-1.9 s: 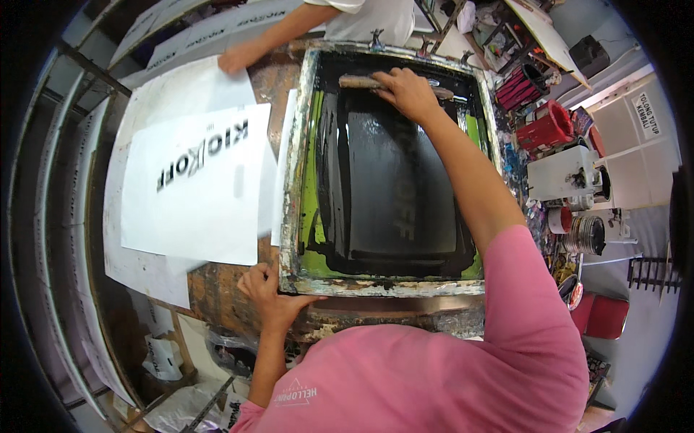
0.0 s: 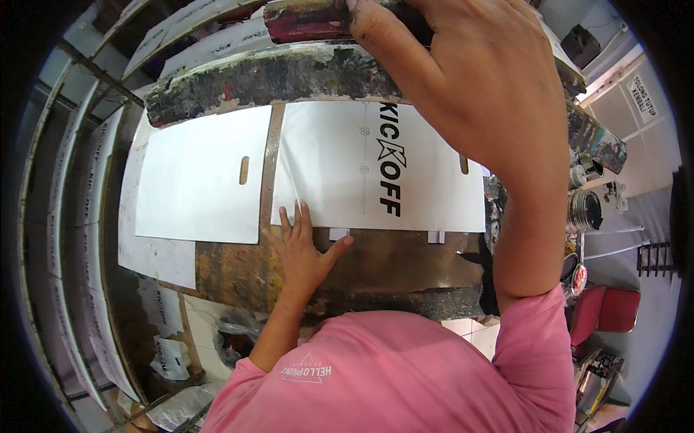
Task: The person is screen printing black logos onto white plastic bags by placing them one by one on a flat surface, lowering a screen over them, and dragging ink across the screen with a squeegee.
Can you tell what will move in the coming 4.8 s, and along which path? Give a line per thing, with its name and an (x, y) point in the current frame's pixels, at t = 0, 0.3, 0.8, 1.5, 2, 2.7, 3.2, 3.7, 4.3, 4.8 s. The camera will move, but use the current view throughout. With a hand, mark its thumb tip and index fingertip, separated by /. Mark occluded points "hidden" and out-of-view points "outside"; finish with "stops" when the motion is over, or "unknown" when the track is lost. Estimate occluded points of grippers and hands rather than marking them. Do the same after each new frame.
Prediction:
wooden squeegee: (374, 19) (390, 14) (402, 28) (393, 249) (385, 134) (404, 235) (422, 89) outside (430, 4) (423, 183)
ink-stained screen printing frame: (363, 70) (378, 65) (386, 77) (387, 161) (385, 161) (383, 158) (367, 116) (341, 29) (369, 50) (387, 138)
white plastic bag 1: (377, 165) (375, 152) (250, 170) (127, 86) (127, 86) (127, 86) (127, 86) hidden hidden hidden
white plastic bag 2: hidden (387, 218) (387, 218) (387, 218) (387, 218) (387, 218) (387, 218) (349, 143) (289, 180) (202, 88)
left hand: (345, 238)/(301, 199) (287, 180)/(263, 162) (172, 187)/(145, 171) (311, 266)/(281, 240) (314, 282)/(278, 241) (314, 263)/(274, 225) (329, 222)/(277, 181) (343, 217)/(306, 181) (198, 205)/(184, 183) (295, 244)/(252, 178)
right hand: (358, 8)/(426, 38) outside/(416, 24) (362, 33)/(419, 28) (375, 263)/(375, 237) (369, 147)/(368, 126) (380, 246)/(388, 225) (403, 100)/(440, 91) outside (415, 1)/outside (409, 202)/(410, 147)

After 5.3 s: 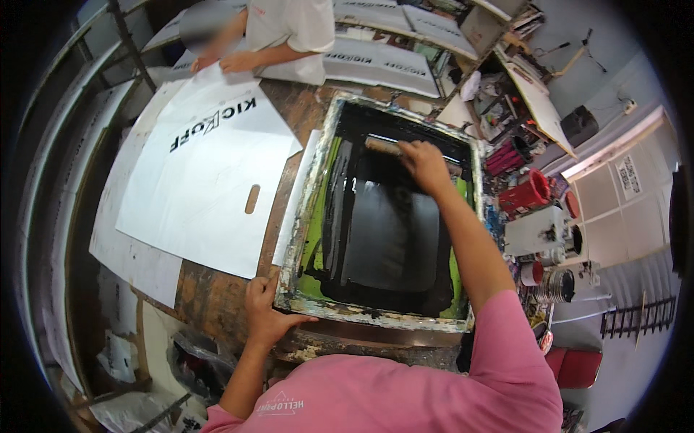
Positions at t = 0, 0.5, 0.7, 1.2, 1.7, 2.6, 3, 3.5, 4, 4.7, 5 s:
wooden squeegee: (412, 155) (395, 230) (389, 294) (415, 297) (491, 151) (498, 145) (440, 259) (389, 295) (401, 158) (433, 285) (496, 210)
ink-stained screen printing frame: (388, 214) (388, 218) (394, 221) (407, 223) (421, 165) (448, 167) (420, 220) (393, 216) (387, 216) (431, 229) (466, 221)
white plastic bag 3: hidden hidden hidden hidden (378, 234) (291, 223) (212, 172) stops
left hand: (313, 319)/(280, 271) (307, 324)/(276, 276) (303, 317)/(275, 275) (317, 302)/(270, 249) (346, 300)/(307, 254) (189, 221)/(176, 194) (302, 294)/(244, 202) (306, 320)/(276, 269) (307, 325)/(275, 280) (305, 287)/(244, 232) (324, 279)/(289, 235)
right hand: (404, 159)/(399, 144) (380, 244)/(383, 217) (369, 306)/(373, 281) (387, 312)/(403, 290) (503, 165)/(514, 140) (496, 159)/(517, 152) (421, 264)/(452, 208) (370, 307)/(374, 280) (382, 161)/(389, 150) (408, 288)/(433, 265) (462, 205)/(487, 190)

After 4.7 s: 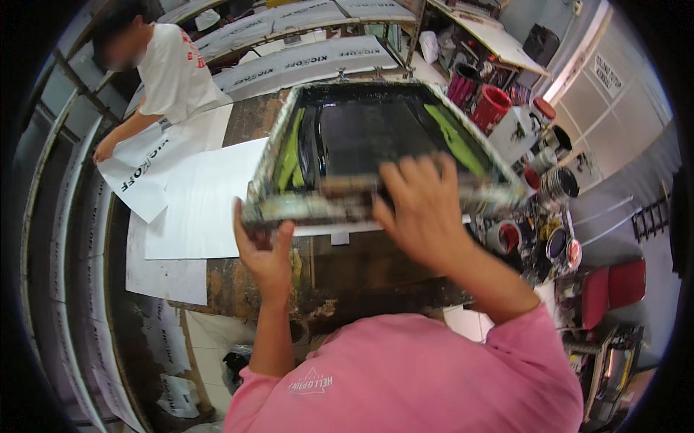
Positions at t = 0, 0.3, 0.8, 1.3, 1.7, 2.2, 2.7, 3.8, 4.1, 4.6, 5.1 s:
wooden squeegee: (396, 193) (396, 101) (375, 36) (379, 32) (372, 45) (376, 47) (389, 199) (388, 239) (390, 232) (386, 86) (363, 37)
ink-stained screen printing frame: (377, 149) (375, 118) (376, 65) (380, 57) (359, 77) (353, 77) (362, 162) (373, 174) (384, 172) (380, 109) (368, 64)
white plastic bag 4: (336, 228) (336, 228) (370, 170) (381, 155) (334, 178) (236, 211) (208, 180) stops
white plastic bag 5: hidden hidden hidden hidden (361, 171) (361, 171) (361, 171) (361, 171) (361, 171) (361, 171) (373, 148)
left hand: (294, 230)/(242, 207) (328, 241)/(286, 210) (339, 255)/(297, 223) (335, 200)/(300, 176) (254, 215)/(239, 200) (164, 210)/(142, 194) (324, 270)/(286, 234) (316, 278)/(284, 251) (313, 260)/(282, 234) (333, 248)/(293, 219) (307, 192)/(288, 178)
right hand: (376, 203)/(386, 174) (359, 105)/(385, 92) (357, 45)/(390, 43) (353, 27)/(388, 39) (363, 47)/(389, 40) (367, 51)/(386, 31) (394, 204)/(379, 187) (372, 255)/(373, 233) (372, 250)/(376, 230) (357, 87)/(386, 80) (358, 43)/(386, 37)

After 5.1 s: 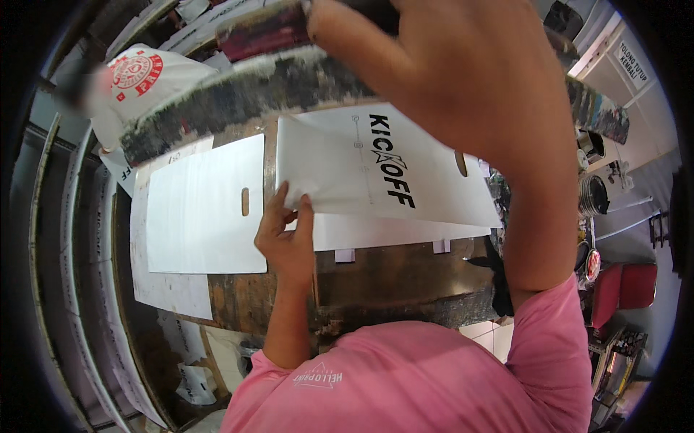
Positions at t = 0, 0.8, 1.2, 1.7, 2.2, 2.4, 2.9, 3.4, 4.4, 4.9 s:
wooden squeegee: (352, 22) (389, 153) (398, 264) (372, 137) (392, 217) (408, 252) (407, 88) (341, 2) (403, 236) (375, 99)
ink-stained screen printing frame: (363, 70) (379, 161) (385, 173) (379, 172) (376, 170) (384, 176) (371, 133) (306, 56) (376, 182) (377, 173)
white plastic bag 5: (380, 168) (202, 199) (202, 199) (202, 199) (202, 199) (202, 199) (202, 199) hidden hidden hidden
white plastic bag 6: (380, 232) (380, 232) (380, 232) (380, 232) (380, 232) (380, 232) (380, 232) (364, 170) (201, 205) (201, 205)
left hand: (304, 209)/(281, 192) (246, 258)/(191, 200) (327, 290)/(287, 262) (329, 301)/(289, 269) (326, 286)/(282, 255) (316, 278)/(264, 246) (344, 261)/(299, 230) (310, 211)/(286, 188) (320, 287)/(283, 240) (331, 297)/(289, 260)
right hand: (342, 37)/(393, 18) (364, 168)/(386, 86) (385, 284)/(381, 259) (359, 151)/(356, 131) (378, 226)/(387, 210) (391, 268)/(393, 244) (371, 99)/(402, 65) outside/(382, 1) (420, 245)/(400, 214) (366, 108)/(357, 95)

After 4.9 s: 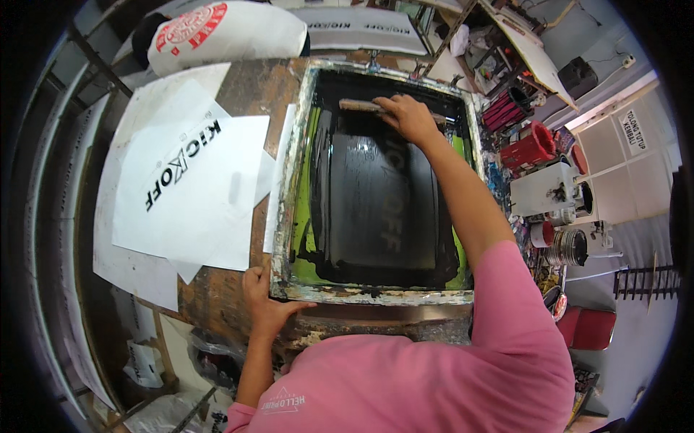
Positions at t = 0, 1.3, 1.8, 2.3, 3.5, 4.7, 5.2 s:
wooden squeegee: (394, 110) (437, 217) (486, 58) (481, 63) (389, 204) (470, 185) (512, 52)
ink-stained screen printing frame: (382, 186) (404, 200) (399, 107) (404, 114) (383, 188) (423, 186) (369, 75)
white plastic bag 7: (364, 251) (364, 251) (378, 200) (305, 213) (181, 169) stops
white plastic bag 8: hidden hidden hidden (468, 240) (468, 240) (468, 240) (370, 189)
left hand: (311, 305)/(272, 260) (309, 278)/(238, 216) (342, 253)/(301, 213) (198, 232)/(182, 208) (307, 309)/(271, 266) (324, 254)/(260, 205) (344, 276)/(288, 233)
right hand: (382, 116)/(377, 101) (434, 241)/(455, 212) (519, 90)/(521, 65) (520, 101)/(525, 66) (376, 220)/(376, 192) (462, 202)/(489, 179) (535, 69)/(537, 52)

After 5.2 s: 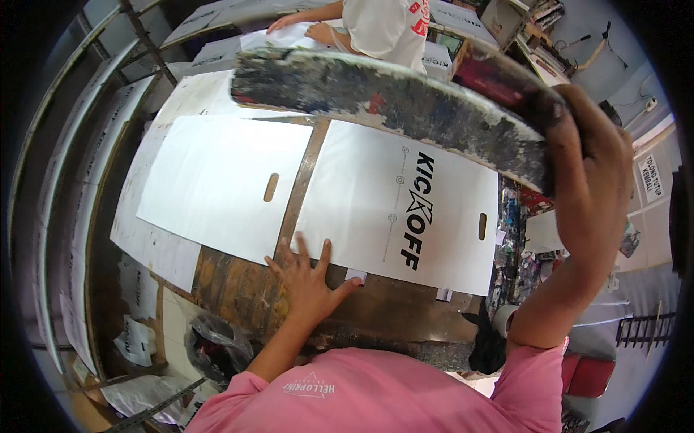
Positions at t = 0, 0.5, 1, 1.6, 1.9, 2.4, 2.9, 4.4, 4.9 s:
wooden squeegee: (531, 95) (535, 79) (518, 136) (430, 257) (433, 146) (422, 196) (415, 281) (525, 125) (509, 143)
ink-stained screen printing frame: (418, 103) (456, 88) (466, 160) (421, 211) (410, 207) (408, 210) (413, 215) (471, 154) (476, 169)
white plastic bag 8: (399, 206) (409, 210) (298, 226) (223, 194) (223, 194) (223, 194) (223, 194) (223, 194) hidden
white plastic bag 9: hidden (396, 267) (396, 267) hidden hidden hidden hidden (418, 212) (286, 197)
left hand: (360, 287)/(314, 238) (361, 223)/(345, 198) (200, 199)/(190, 181) (329, 297)/(297, 249) (323, 308)/(295, 260) (320, 310)/(293, 262) (321, 297)/(296, 261) (323, 212)/(315, 190) (193, 170)/(184, 159)
right hand: (547, 109)/(553, 96) (543, 94)/(549, 84) (522, 145)/(542, 124) (436, 264)/(429, 242) (427, 152)/(420, 136) (411, 203)/(413, 183) (401, 291)/(412, 274) (539, 129)/(545, 106) (524, 161)/(537, 146)

